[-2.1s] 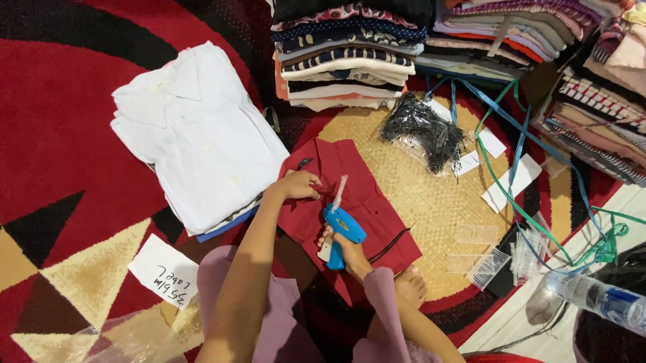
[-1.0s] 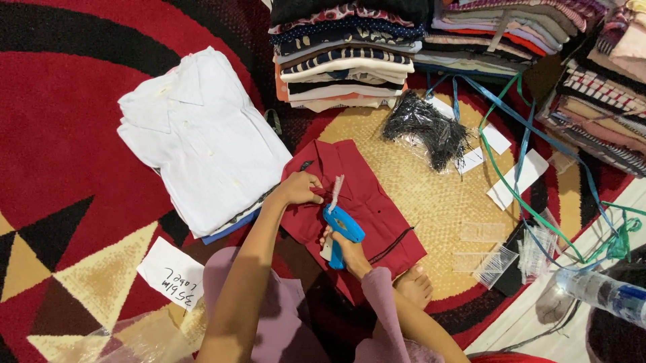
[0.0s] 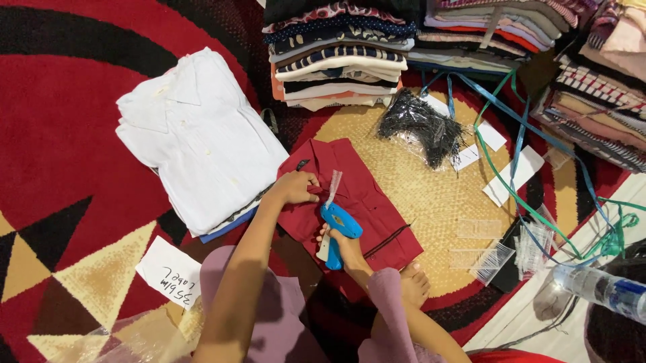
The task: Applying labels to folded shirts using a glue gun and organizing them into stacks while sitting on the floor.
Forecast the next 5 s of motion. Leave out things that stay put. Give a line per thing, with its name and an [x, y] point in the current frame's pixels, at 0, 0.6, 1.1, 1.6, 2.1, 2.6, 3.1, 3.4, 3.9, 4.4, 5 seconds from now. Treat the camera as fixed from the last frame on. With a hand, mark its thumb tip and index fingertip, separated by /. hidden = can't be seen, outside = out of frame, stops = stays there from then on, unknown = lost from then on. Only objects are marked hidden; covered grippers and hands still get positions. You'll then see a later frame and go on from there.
blue tagging gun: [339, 227] [435, 199] [444, 209] stops
white barcode tag: hidden [339, 232] [329, 231] [318, 229] [320, 232] [320, 232] [318, 228] [317, 225] stops
right hand: [323, 231]/[321, 227] [425, 223]/[457, 201] [324, 228]/[326, 226] [322, 211]/[323, 209] [324, 213]/[324, 211] [325, 213]/[324, 210] [323, 210]/[324, 208] [323, 208]/[324, 207] stops

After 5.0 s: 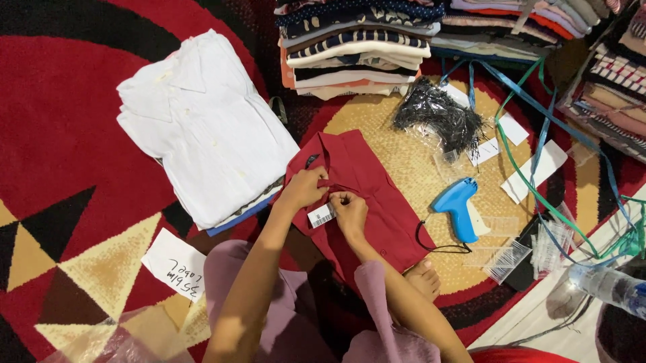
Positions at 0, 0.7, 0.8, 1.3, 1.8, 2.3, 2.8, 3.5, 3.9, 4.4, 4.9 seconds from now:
folded red collared shirt: [356, 204] [354, 204] [354, 205] [355, 204] [355, 204] [355, 207] [353, 214] stops
white barcode tag: [321, 216] [320, 219] [321, 216] [320, 214] [320, 220] [327, 228] [350, 228] stops
left hand: [325, 189]/[326, 182] [330, 201]/[331, 186] [327, 197]/[328, 182] [328, 190]/[325, 175] [326, 189]/[324, 179] [327, 191]/[324, 182] [331, 187]/[329, 165] [188, 259]/[195, 246] [200, 313]/[209, 297] [310, 230]/[308, 213] [313, 206]/[315, 191]
right hand: [332, 198]/[332, 197] [335, 201]/[334, 199] [333, 200]/[332, 198] [330, 198]/[331, 197] [333, 203]/[331, 202] [334, 209]/[333, 207] [413, 226]/[413, 209] [557, 314]/[548, 306] outside/[628, 362] [524, 285]/[527, 271] [438, 226]/[458, 209]

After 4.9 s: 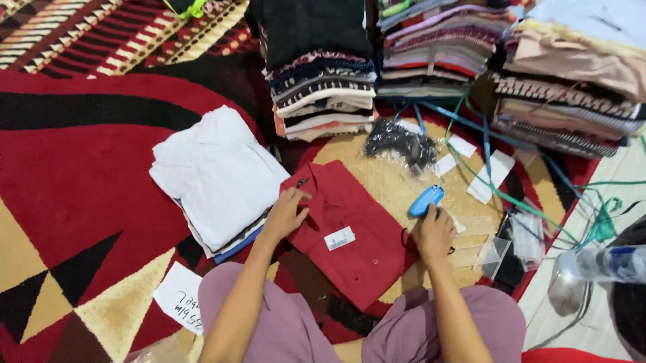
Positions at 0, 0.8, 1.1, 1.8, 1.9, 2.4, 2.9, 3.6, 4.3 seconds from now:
blue tagging gun: [427, 202] [367, 245] [331, 238] [332, 239] [332, 239] [332, 239] [332, 239] [331, 238] [328, 233]
left hand: [308, 211]/[309, 199] [311, 202]/[315, 197] [311, 200]/[315, 198] [316, 193]/[315, 199] [316, 193]/[314, 199] [315, 194]/[313, 198] [315, 192]/[311, 201] [315, 192]/[312, 200] [308, 205]/[313, 197]
right hand: [420, 225]/[432, 206] [351, 245]/[348, 238] [316, 237]/[314, 235] [317, 241]/[315, 237] [316, 240]/[314, 236] [317, 240]/[315, 237] [316, 241]/[314, 237] [318, 240]/[316, 237] [315, 234]/[313, 233]

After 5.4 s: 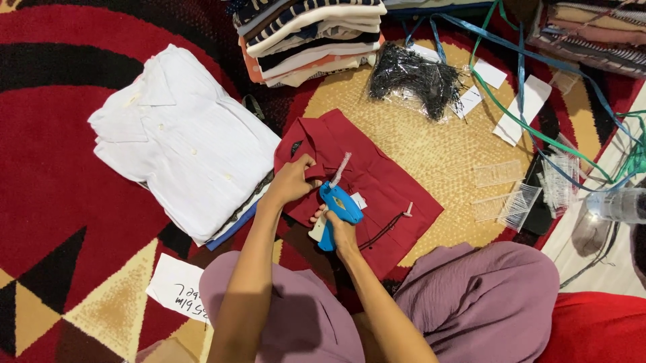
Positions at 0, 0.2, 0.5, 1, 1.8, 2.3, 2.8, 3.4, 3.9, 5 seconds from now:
blue tagging gun: [338, 210] [339, 210] [340, 214] [461, 189] [465, 195] stops
white barcode tag: [358, 202] [358, 202] [358, 202] [358, 202] [352, 205] [321, 204] [319, 205] [318, 204] stops
right hand: [321, 212]/[317, 208] [322, 212]/[317, 208] [324, 216]/[322, 210] [458, 208]/[469, 198] [359, 185]/[359, 183] [326, 184]/[327, 182] [327, 185]/[327, 185] [328, 182]/[331, 184] stops

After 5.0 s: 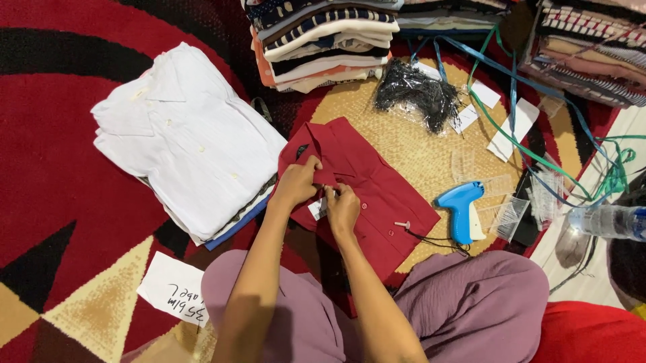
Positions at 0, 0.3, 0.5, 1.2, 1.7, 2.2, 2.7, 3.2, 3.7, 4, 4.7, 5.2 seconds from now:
right hand: [328, 188]/[333, 189] [326, 189]/[327, 189] [328, 188]/[327, 188] [330, 185]/[331, 185] [330, 187]/[331, 187] [330, 187]/[333, 187] [330, 189]/[333, 188] [340, 164]/[338, 164] [332, 176]/[333, 178] stops

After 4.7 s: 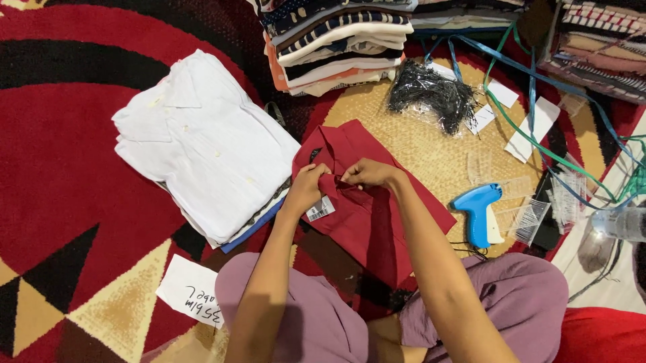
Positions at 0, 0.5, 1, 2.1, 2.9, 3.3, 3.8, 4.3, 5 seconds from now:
white barcode tag: [320, 209] [320, 209] [320, 209] [334, 216] [331, 208] [333, 208] [346, 199] [345, 197] [349, 209]
left hand: [323, 194]/[329, 177] [328, 193]/[330, 174] [326, 195]/[332, 176] [324, 200]/[343, 184] [308, 200]/[319, 184] [326, 213]/[312, 198] [346, 212]/[344, 210] [353, 202]/[352, 200] [349, 191]/[350, 192]
right hand: [346, 182]/[344, 185] [345, 179]/[345, 185] [343, 182]/[344, 188] [342, 174]/[340, 179] [360, 164]/[360, 163] [355, 165]/[356, 160] [353, 171]/[353, 165] stops

